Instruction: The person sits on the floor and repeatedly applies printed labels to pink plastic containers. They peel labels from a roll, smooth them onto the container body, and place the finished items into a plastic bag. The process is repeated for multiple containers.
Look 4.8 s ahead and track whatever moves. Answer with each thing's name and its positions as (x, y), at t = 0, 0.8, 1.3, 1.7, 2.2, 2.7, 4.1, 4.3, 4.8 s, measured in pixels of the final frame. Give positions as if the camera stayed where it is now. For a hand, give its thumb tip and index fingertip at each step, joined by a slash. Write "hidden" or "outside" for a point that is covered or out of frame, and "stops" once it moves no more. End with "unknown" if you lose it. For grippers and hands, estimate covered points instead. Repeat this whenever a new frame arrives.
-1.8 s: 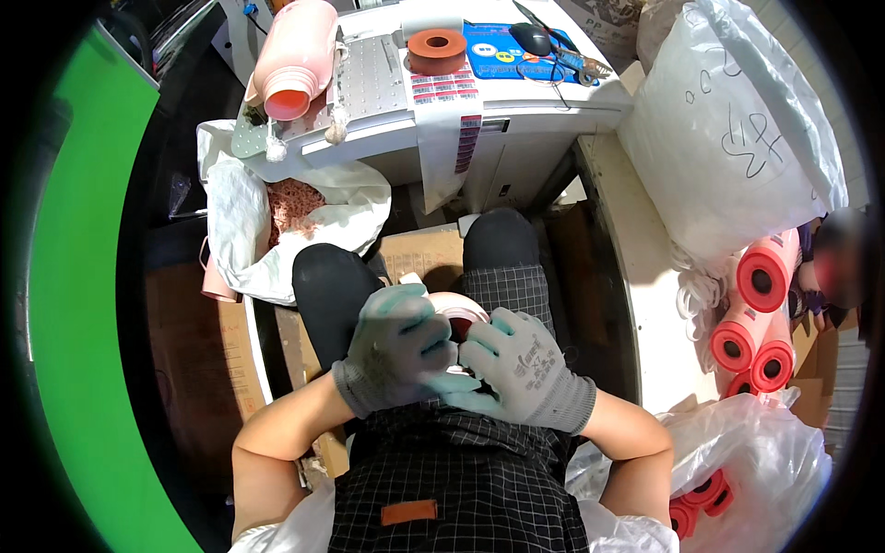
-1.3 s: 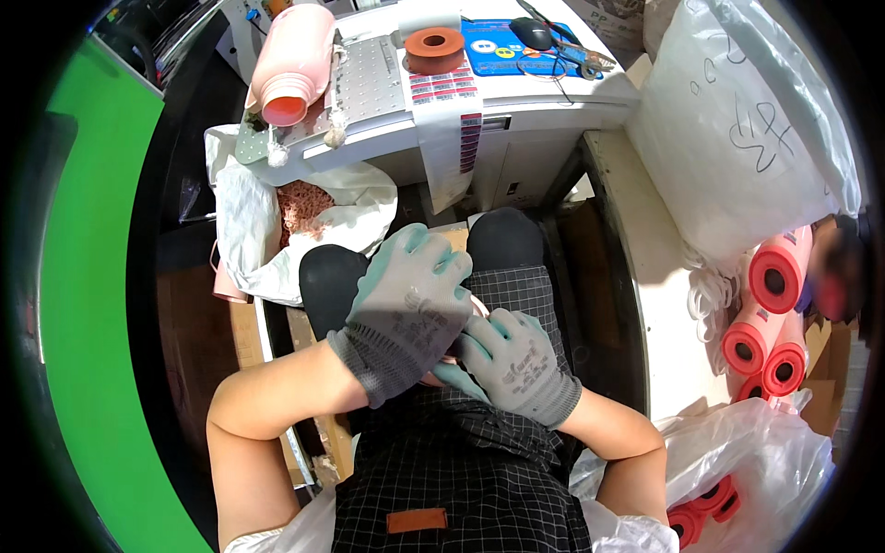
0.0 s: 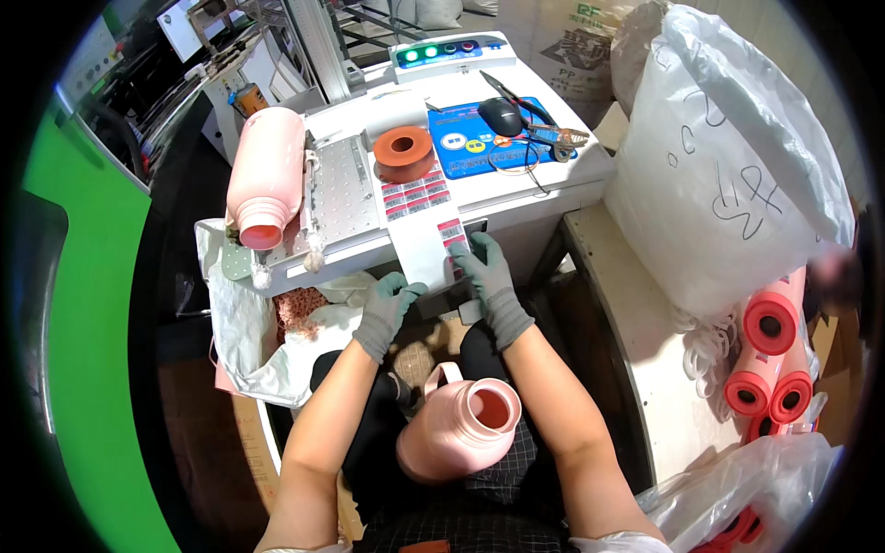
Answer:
pink plastic flask body with handle: (456, 430) (456, 430) (456, 430) (456, 430) (448, 444) (477, 465) (424, 438) (422, 430) (436, 435)
strip of printed labels: (426, 232) (415, 218) (423, 224) (422, 220) (422, 250) stops
left hand: (420, 288)/(415, 290) (427, 244)/(416, 241) (431, 240)/(421, 235) (429, 240)/(418, 234) (409, 388)/(407, 386) (501, 497)/(499, 486) (341, 404)/(340, 390) (346, 408)/(340, 390) (371, 439)/(380, 440)
right hand: (454, 251)/(469, 236) (428, 247)/(428, 235) (440, 248)/(430, 231) (440, 244)/(431, 228) (522, 318)/(504, 314) (507, 492)/(524, 439) (454, 486)/(480, 428) (455, 472)/(471, 427) (472, 504)/(495, 443)

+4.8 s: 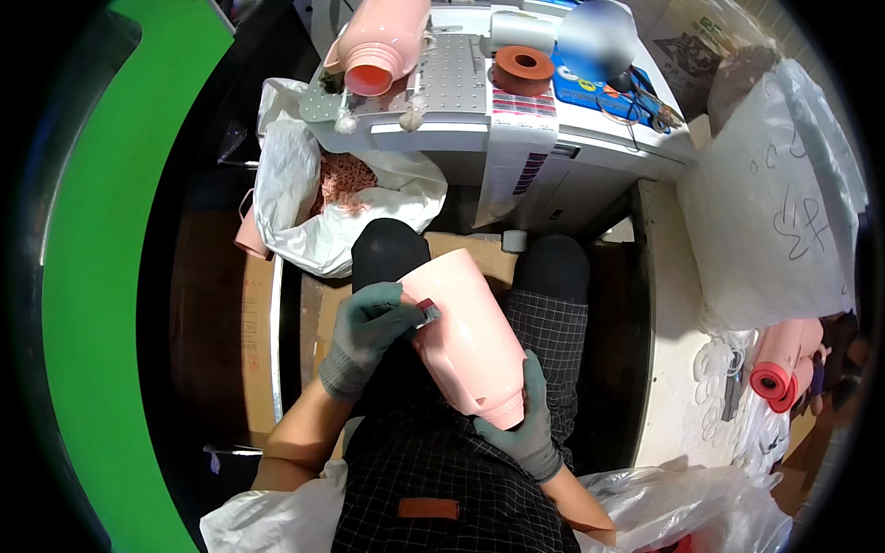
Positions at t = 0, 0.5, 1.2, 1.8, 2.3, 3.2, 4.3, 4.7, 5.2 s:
pink plastic flask body with handle: (466, 336) (465, 339) (469, 328) (459, 322) (468, 323) (454, 54) (386, 33) stops
pink plastic flask body with handle: (383, 39) (383, 39) (383, 39) (383, 39) (383, 39) (388, 324) (421, 301) (530, 303) (513, 340)
small red and white label: (427, 311) (420, 316) (446, 276) (423, 272) (431, 274) hidden hidden hidden hidden
left hand: (415, 311)/(422, 315) (410, 316)/(412, 315) (412, 291)/(411, 263) (404, 264)/(405, 244) (394, 262)/(395, 239) (400, 364)/(397, 345) (359, 380)/(356, 351) (419, 375)/(412, 353) (496, 244)/(512, 240)
right hand: (476, 420)/(525, 360) (478, 422)/(528, 362) (489, 414)/(531, 345) (474, 397)/(522, 331) (489, 408)/(532, 339) (477, 140)/(511, 53) (565, 241)/(534, 241) (591, 306)/(589, 294) (499, 361)/(525, 350)

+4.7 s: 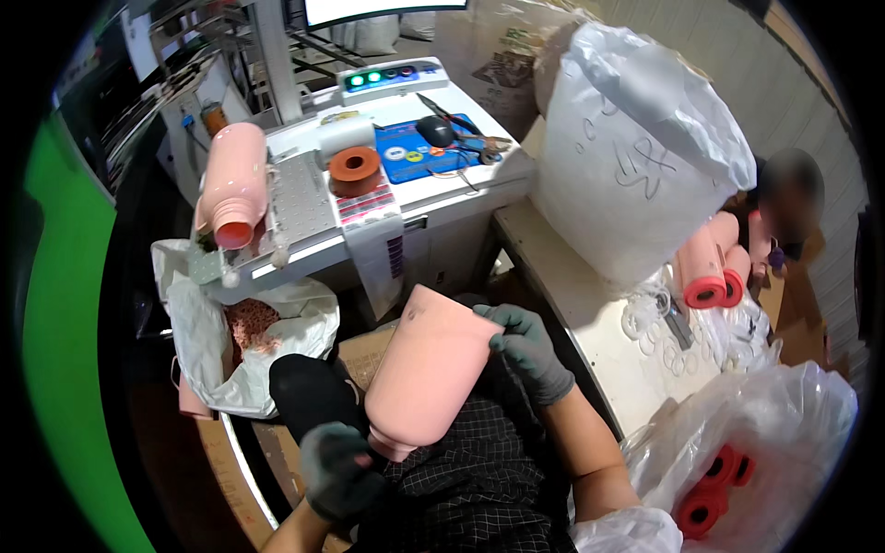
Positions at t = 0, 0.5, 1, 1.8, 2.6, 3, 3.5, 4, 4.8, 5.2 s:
pink plastic flask body with handle: (426, 371) (441, 402) (453, 438) (413, 407) (394, 418) (448, 424) (427, 431) (447, 432) (754, 318) (749, 320)
red round base cap: hidden hidden hidden (743, 462) (527, 372) (532, 348) (466, 392) (478, 391) (728, 339) (725, 337)
left hand: (375, 466)/(359, 451) (382, 336)/(396, 325) (476, 349)/(467, 333) (367, 397)/(372, 385) (350, 421)/(354, 409) (400, 440)/(398, 421) (417, 451)/(407, 422) (434, 477)/(421, 434) (364, 414)/(343, 393) (226, 437)/(228, 445)
right hand: (482, 344)/(476, 335) (432, 425)/(447, 406) (471, 424)/(475, 402) (735, 467)/(747, 462) (527, 375)/(542, 357) (526, 374)/(530, 339) (486, 430)/(478, 386) (482, 416)/(475, 374) (706, 325)/(713, 315) (578, 302)/(572, 290)

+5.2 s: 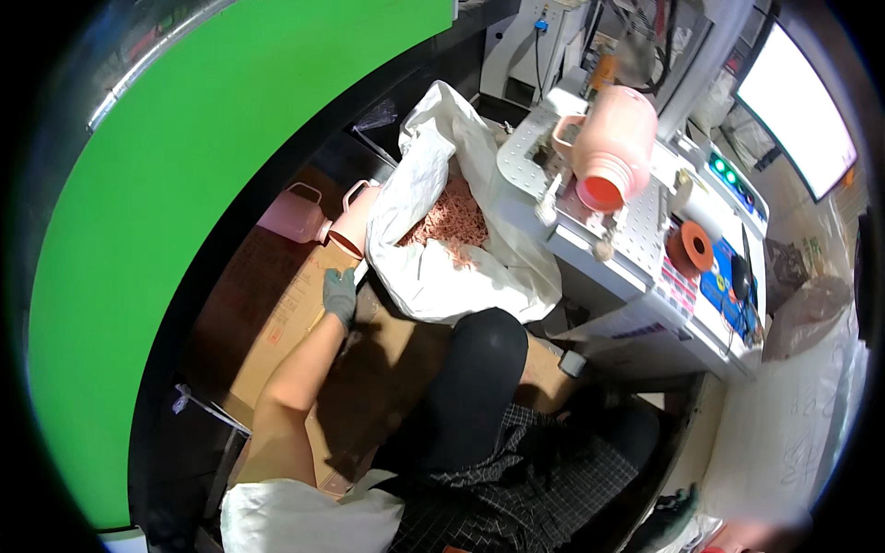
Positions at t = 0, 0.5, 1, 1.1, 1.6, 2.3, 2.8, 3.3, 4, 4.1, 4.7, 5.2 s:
pink plastic flask body with handle: (357, 221) (338, 241) (594, 440) (657, 491) (613, 507) (615, 540) (683, 537) (649, 516) (612, 521) (613, 518) (609, 518) (602, 512)
small pink plastic scrap: hidden hidden (601, 424) (609, 469) (630, 488) (656, 512) hidden hidden hidden hidden hidden hidden
left hand: (346, 271)/(337, 275) (332, 241)/(334, 243) (434, 368)/(429, 332) (496, 406)/(482, 342) (549, 531)/(612, 500) (515, 530)/(557, 478) (506, 500)/(567, 460) (560, 472)/(590, 423) (566, 468)/(597, 418) (567, 464)/(597, 415) (571, 460)/(596, 412) (574, 456)/(595, 408)
right hand: (686, 498)/(691, 487) (639, 469)/(639, 454) (549, 482)/(626, 410) (560, 493)/(632, 447) (550, 533)/(558, 519) (648, 491)/(648, 478) (598, 467)/(600, 472) (646, 545)/(653, 545) outside outside outside (642, 552)/outside

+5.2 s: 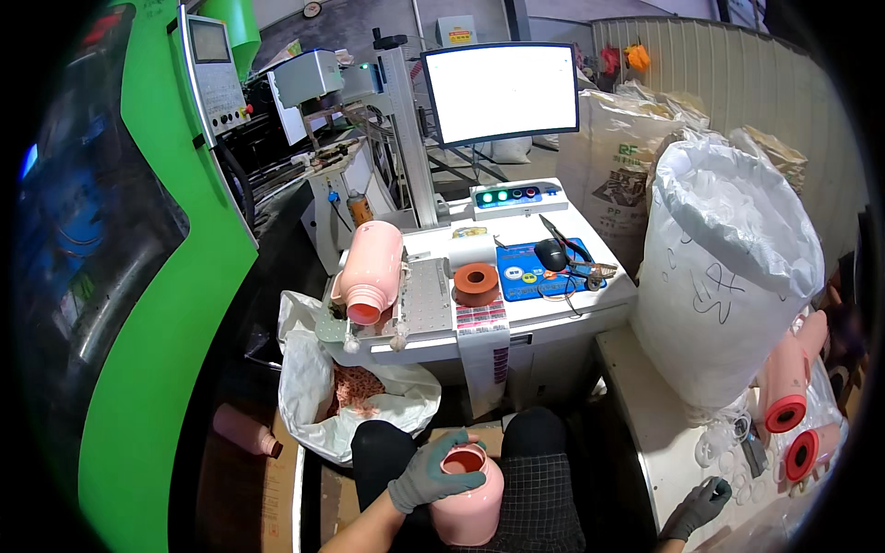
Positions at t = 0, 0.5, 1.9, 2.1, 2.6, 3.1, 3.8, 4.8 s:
pink plastic flask body with handle: (466, 498) (465, 497) (477, 503) (464, 517) (452, 489) (436, 494) (494, 527) (480, 510)
translucent white sealing ring: hidden hidden (542, 441) (482, 449) hidden hidden hidden hidden
left hand: (479, 480)/(473, 439) (479, 481)/(472, 438) (480, 499)/(486, 437) (476, 496)/(470, 474) (471, 514)/(459, 481) (438, 473)/(447, 461) (500, 547)/(494, 511) (472, 381)/(463, 364)
right hand: (716, 479)/(716, 482) (717, 487)/(714, 491) (534, 471)/(541, 460) (466, 486)/(476, 471) (445, 508)/(455, 487) (421, 503)/(435, 485) (531, 552)/(565, 508) (504, 372)/(498, 362)

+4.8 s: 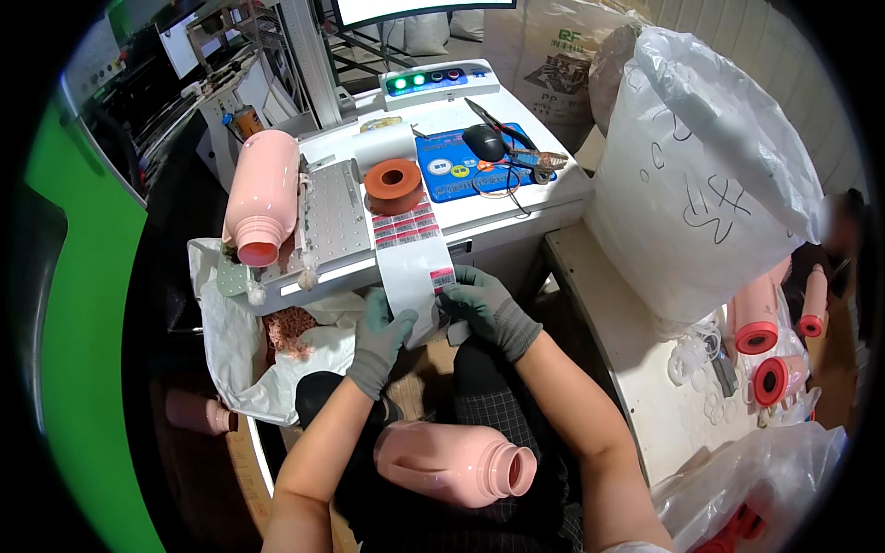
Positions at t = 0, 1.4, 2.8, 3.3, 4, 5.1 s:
pink plastic flask body with handle: (263, 194) (263, 194) (270, 192) (380, 493) (352, 505) (408, 446)
pink plastic flask body with handle: (451, 463) (456, 429) (458, 281) (251, 205) (256, 196) (288, 216)
small red and white label: hidden (354, 437) (425, 229) hidden hidden hidden
left hand: (406, 310)/(393, 289) (356, 455)/(350, 446) (276, 263)/(271, 258) (360, 477)/(348, 462) (363, 497)/(328, 458) (375, 408)/(368, 372)
right hand: (444, 293)/(434, 279) (528, 488)/(534, 440) (553, 365)/(567, 302) (264, 267)/(262, 208) (263, 258)/(260, 207) (725, 544)/(739, 541)

